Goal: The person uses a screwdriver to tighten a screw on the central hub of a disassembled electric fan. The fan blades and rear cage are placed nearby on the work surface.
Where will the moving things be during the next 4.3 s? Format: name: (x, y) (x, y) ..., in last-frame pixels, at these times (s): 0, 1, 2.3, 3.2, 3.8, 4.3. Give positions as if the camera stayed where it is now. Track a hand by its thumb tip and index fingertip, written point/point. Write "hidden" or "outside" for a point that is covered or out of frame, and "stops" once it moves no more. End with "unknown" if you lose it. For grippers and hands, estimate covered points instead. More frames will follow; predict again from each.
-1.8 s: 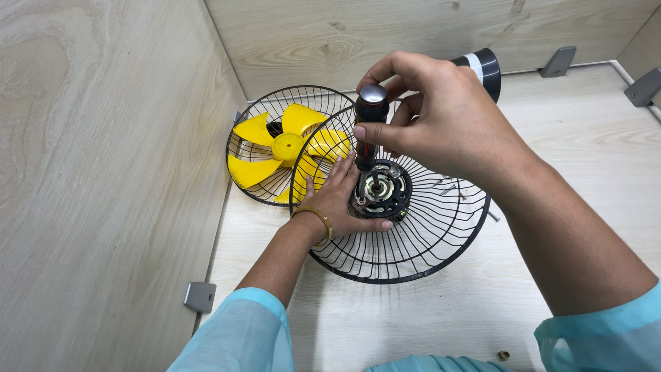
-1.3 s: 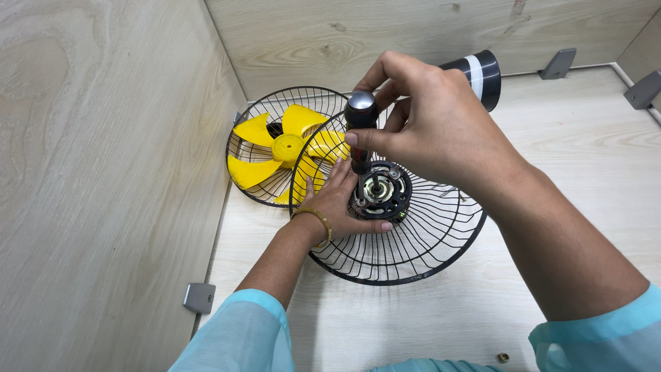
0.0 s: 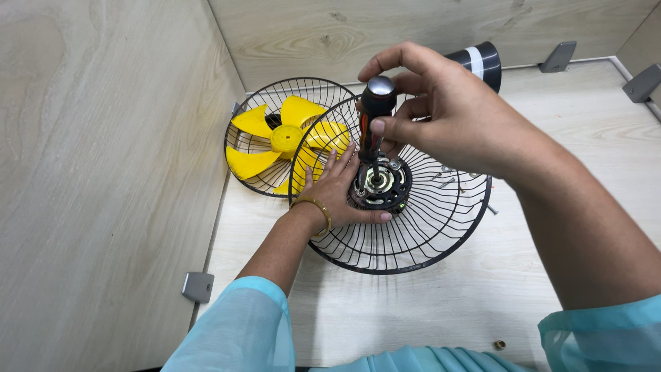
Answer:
left hand: (389, 230)/(362, 155) (389, 229)/(359, 159) (391, 229)/(361, 166) (391, 229)/(360, 158) (392, 226)/(358, 169) (393, 229)/(362, 159)
right hand: (375, 124)/(366, 77) (374, 124)/(350, 82) (361, 127)/(341, 82) (370, 122)/(351, 75) (366, 124)/(350, 80) (368, 122)/(350, 86)

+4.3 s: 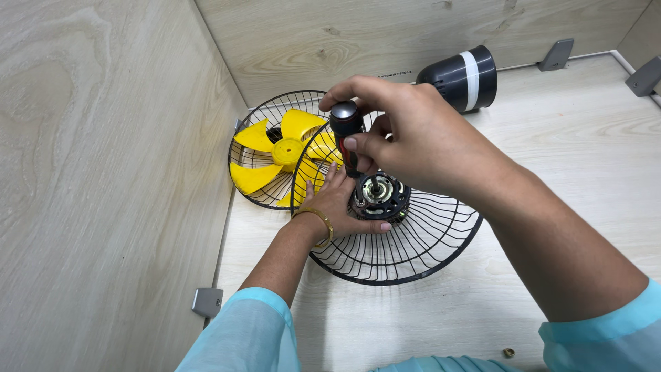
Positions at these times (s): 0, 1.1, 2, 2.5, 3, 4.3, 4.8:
right hand: (351, 139)/(332, 106) (355, 137)/(334, 101) (354, 137)/(343, 89) (347, 152)/(341, 106) (350, 149)/(353, 103) (346, 135)/(345, 97) (338, 147)/(334, 105)

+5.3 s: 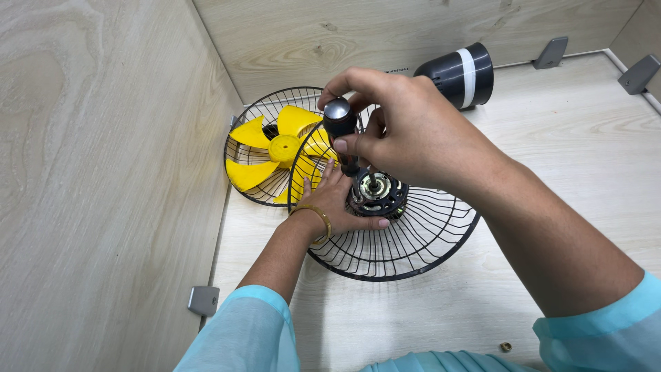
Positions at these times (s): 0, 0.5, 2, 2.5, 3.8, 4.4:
right hand: (344, 141)/(333, 100) (351, 130)/(336, 94) (345, 131)/(324, 90) (347, 135)/(338, 98) (347, 141)/(335, 100) (349, 143)/(336, 105)

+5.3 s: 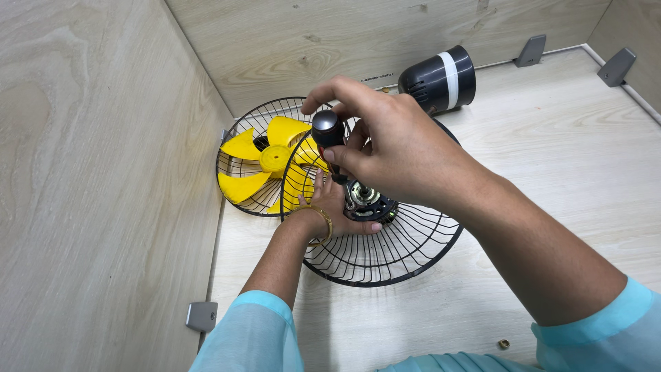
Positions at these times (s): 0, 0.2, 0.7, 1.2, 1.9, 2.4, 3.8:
right hand: (333, 149)/(318, 108) (340, 142)/(318, 110) (335, 153)/(312, 117) (336, 151)/(320, 112) (336, 150)/(319, 116) (330, 154)/(310, 119) (338, 154)/(320, 121)

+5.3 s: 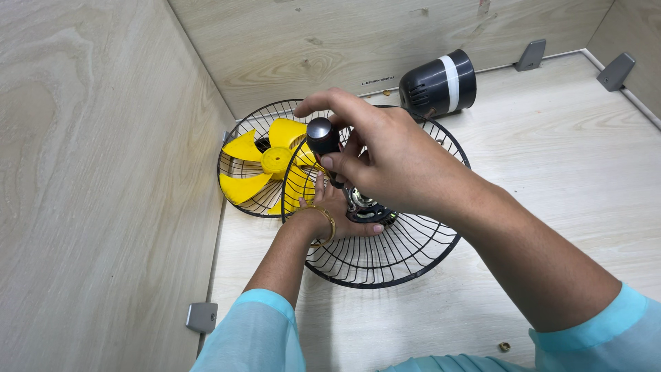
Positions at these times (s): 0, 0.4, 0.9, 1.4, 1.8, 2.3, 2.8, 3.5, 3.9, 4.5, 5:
right hand: (329, 156)/(307, 111) (322, 152)/(310, 115) (328, 148)/(318, 112) (336, 146)/(313, 113) (342, 153)/(319, 114) (337, 152)/(329, 116) (335, 156)/(325, 122) (335, 150)/(312, 110) (343, 155)/(330, 118) (338, 155)/(323, 109) (339, 170)/(323, 131)

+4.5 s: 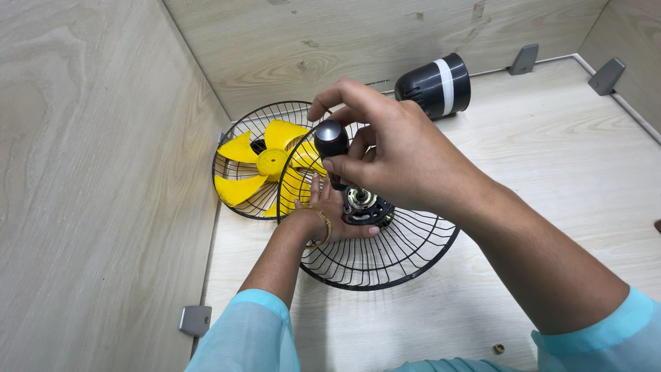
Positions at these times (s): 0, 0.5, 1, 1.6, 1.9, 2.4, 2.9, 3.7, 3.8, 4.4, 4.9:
black and red screwdriver with silver cap: (334, 153) (328, 161) (327, 152) (327, 142) (324, 147) (326, 145) (328, 144) (326, 154) (329, 151) (334, 137) (330, 143)
left hand: (380, 237)/(335, 190) (379, 236)/(337, 189) (378, 238)/(333, 189) (378, 239)/(333, 182) (379, 238)/(334, 184) (379, 238)/(336, 180) (379, 237)/(334, 180) (383, 237)/(353, 179) (383, 238)/(354, 183) (384, 231)/(351, 178) (384, 216)/(357, 181)
right hand: (335, 158)/(320, 112) (336, 173)/(320, 134) (332, 154)/(316, 120) (334, 142)/(324, 103) (329, 148)/(298, 112) (324, 146)/(300, 104) (332, 143)/(315, 101) (330, 162)/(316, 128) (335, 163)/(326, 127) (337, 153)/(318, 112) (339, 161)/(311, 129)

